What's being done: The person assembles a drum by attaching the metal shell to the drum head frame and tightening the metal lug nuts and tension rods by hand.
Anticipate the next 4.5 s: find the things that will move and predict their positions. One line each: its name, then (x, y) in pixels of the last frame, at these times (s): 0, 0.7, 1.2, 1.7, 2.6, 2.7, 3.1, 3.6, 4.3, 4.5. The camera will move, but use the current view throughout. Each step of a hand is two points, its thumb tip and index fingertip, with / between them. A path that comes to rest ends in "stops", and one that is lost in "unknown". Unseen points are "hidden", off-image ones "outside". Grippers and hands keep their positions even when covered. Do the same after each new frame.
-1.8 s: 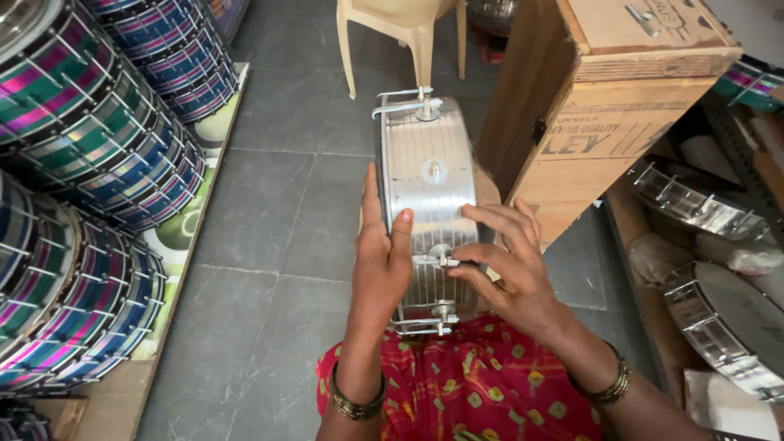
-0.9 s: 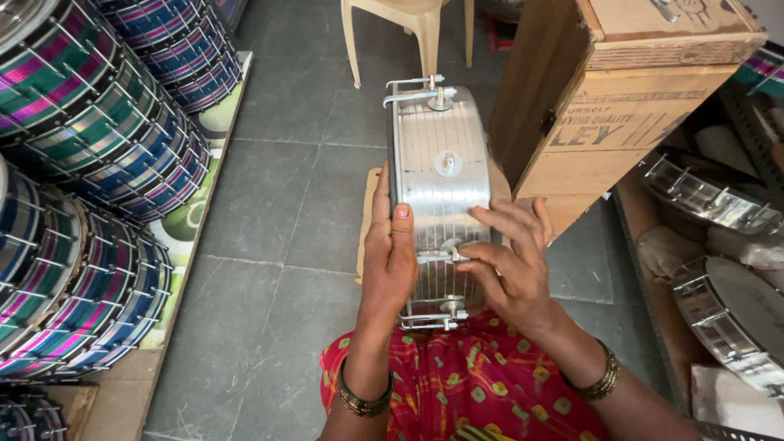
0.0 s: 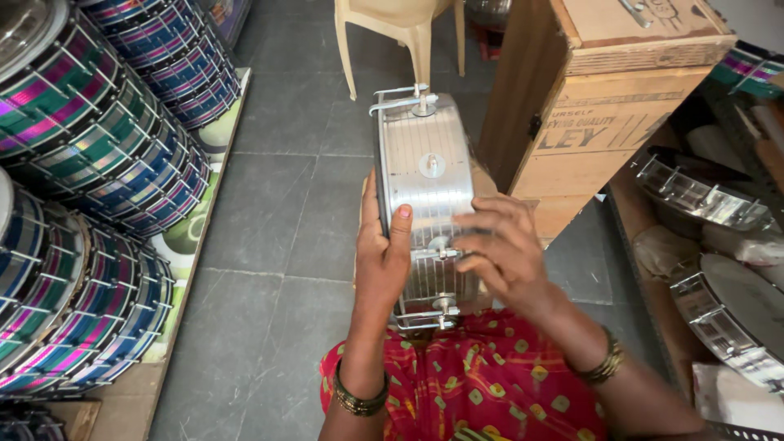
steel drum with printed head: (426, 206) (430, 198) (420, 195) (423, 194) (420, 206) (417, 206) (429, 209) (431, 217) (423, 221) (416, 222)
hooked metal tension rod: (635, 13) (635, 13) outside outside (548, 223) (542, 229) (491, 304) (492, 353) (493, 412) (523, 367)
small metal lug nut: (452, 252) (447, 258) (438, 262) (440, 255) hidden hidden hidden (457, 253) (448, 259) (441, 262)
left hand: (403, 203)/(379, 168) (399, 210)/(374, 173) (387, 213)/(360, 179) (391, 207)/(367, 173) (391, 210)/(359, 175) (394, 212)/(359, 178) (403, 205)/(381, 164) (412, 207)/(384, 164) (399, 214)/(372, 170) (392, 218)/(365, 174)
right hand: (449, 259)/(452, 240) outside (643, 5)/outside (639, 7)/outside (525, 219)/(525, 189) (521, 224)/(524, 197) (503, 276)/(505, 273) (478, 429)/(468, 421) (510, 416)/(492, 410) (532, 367)/(513, 350)

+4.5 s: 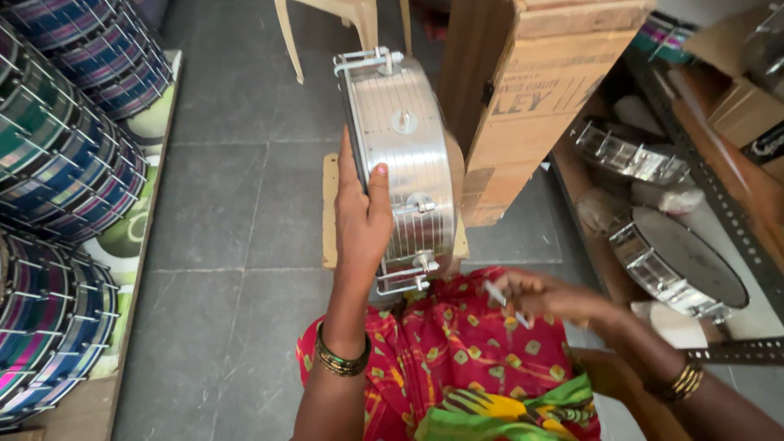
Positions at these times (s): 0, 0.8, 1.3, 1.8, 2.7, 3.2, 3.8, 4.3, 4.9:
steel drum with printed head: (401, 169) (406, 172) (408, 173) (410, 176) (408, 173) (406, 171) (404, 166) (403, 163) (412, 159)
hooked metal tension rod: (506, 304) (489, 260) (408, 106) (360, 110) (393, 115) (389, 120) (384, 115) (385, 115) (391, 115)
small metal lug nut: (428, 206) (435, 206) (444, 205) (446, 202) (441, 203) (435, 205) (426, 203) (430, 202) (437, 202)
small metal lug nut: hidden hidden hidden hidden hidden (460, 87) (438, 109) stops
left hand: (378, 165)/(347, 125) (386, 163)/(352, 125) (398, 163)/(362, 124) (402, 160)/(363, 119) (393, 158)/(349, 111) (385, 164)/(344, 118) (373, 163)/(334, 119) (376, 158)/(338, 119) (382, 158)/(344, 117)
right hand: (511, 310)/(492, 299) (492, 268)/(451, 234) (413, 108)/(389, 80) (371, 109)/(343, 93) (400, 93)/(391, 88) (469, 85)/(448, 82) (446, 118)/(438, 107) (430, 118)/(426, 103) (435, 114)/(432, 104)

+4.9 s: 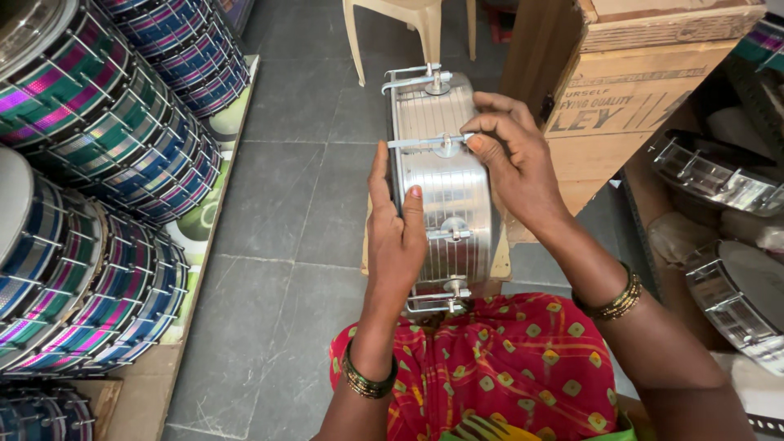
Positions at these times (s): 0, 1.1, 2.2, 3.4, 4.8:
small metal lug nut: (468, 137) (475, 140) (469, 143) (462, 144) (451, 144)
right hand: (471, 141)/(468, 130) (469, 154)/(481, 130) (469, 104)/(495, 62) (455, 114)/(495, 58) (477, 157)/(451, 138)

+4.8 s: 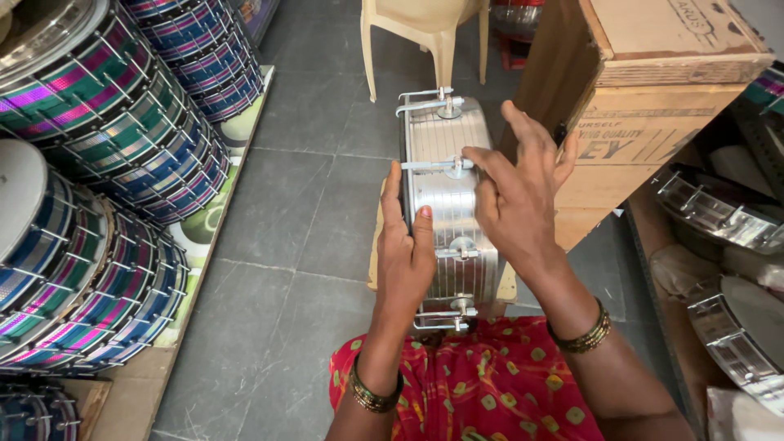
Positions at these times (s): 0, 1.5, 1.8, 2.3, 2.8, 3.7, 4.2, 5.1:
steel drum with printed head: (451, 208) (453, 209) (455, 206) (456, 208) (510, 225) (455, 213) (440, 218) (440, 218)
hooked metal tension rod: (434, 165) (436, 163) (435, 162) (441, 161) (555, 183) hidden hidden hidden
left hand: (422, 207)/(391, 164) (425, 205)/(396, 162) (429, 204)/(394, 162) (431, 204)/(400, 158) (526, 221)/(515, 165) (492, 267)/(519, 226) (378, 339)/(383, 295) (341, 295)/(342, 281)
right hand: (491, 177)/(467, 158) (470, 161)/(470, 152) (468, 166)/(472, 153) (473, 162)/(475, 153) (584, 206)/(607, 179) (526, 261)/(544, 237) (581, 350)/(570, 327) (604, 438)/(592, 418)

